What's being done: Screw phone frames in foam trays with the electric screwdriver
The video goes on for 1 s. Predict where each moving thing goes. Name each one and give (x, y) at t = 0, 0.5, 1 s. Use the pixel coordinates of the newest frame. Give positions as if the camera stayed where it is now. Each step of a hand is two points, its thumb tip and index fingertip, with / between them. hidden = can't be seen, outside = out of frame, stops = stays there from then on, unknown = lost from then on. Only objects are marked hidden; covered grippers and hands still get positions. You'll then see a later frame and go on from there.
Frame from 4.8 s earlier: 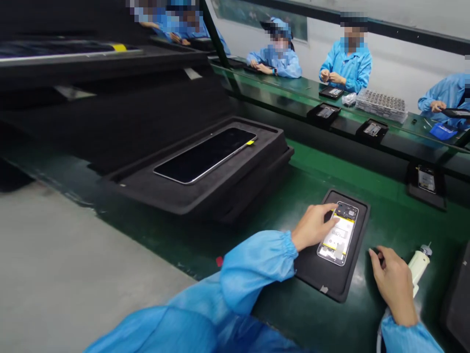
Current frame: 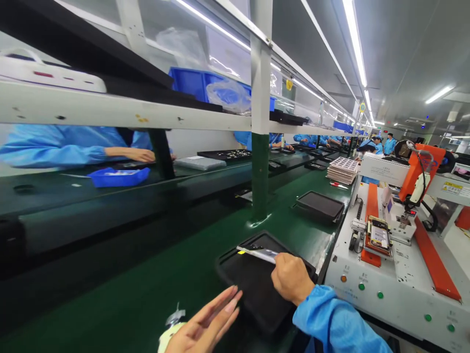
phone frame with white battery: (263, 255) (221, 277) (124, 326)
right hand: (277, 271)/(274, 270) (354, 241)/(358, 242) (375, 230)/(377, 233)

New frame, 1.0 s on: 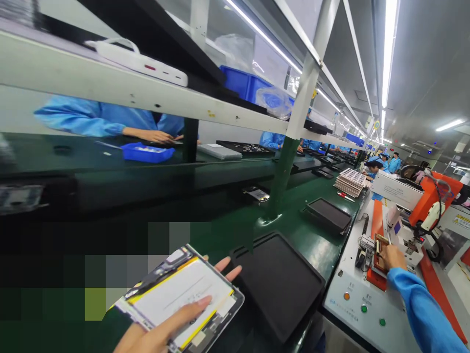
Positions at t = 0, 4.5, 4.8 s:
right hand: (384, 251)/(385, 254) outside outside

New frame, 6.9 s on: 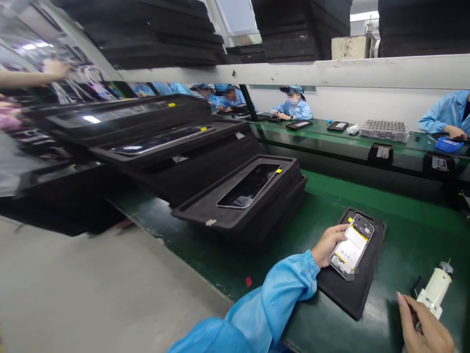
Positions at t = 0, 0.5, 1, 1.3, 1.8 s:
left hand: (349, 242)/(358, 229) (318, 237)/(322, 238) (328, 255)/(330, 252) (331, 253)/(332, 243) (370, 266)/(362, 232)

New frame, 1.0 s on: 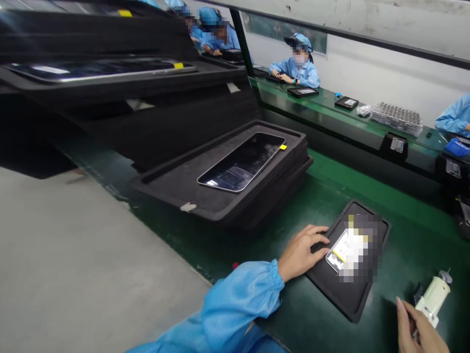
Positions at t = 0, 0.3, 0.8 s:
phone frame with white battery: (348, 247) (348, 247) (359, 246)
left hand: (328, 250)/(330, 246) (332, 249)/(332, 237) (371, 267)/(366, 230)

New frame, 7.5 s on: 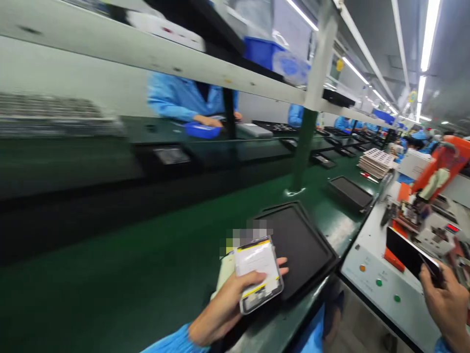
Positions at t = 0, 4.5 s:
left hand: (268, 274)/(274, 256) outside

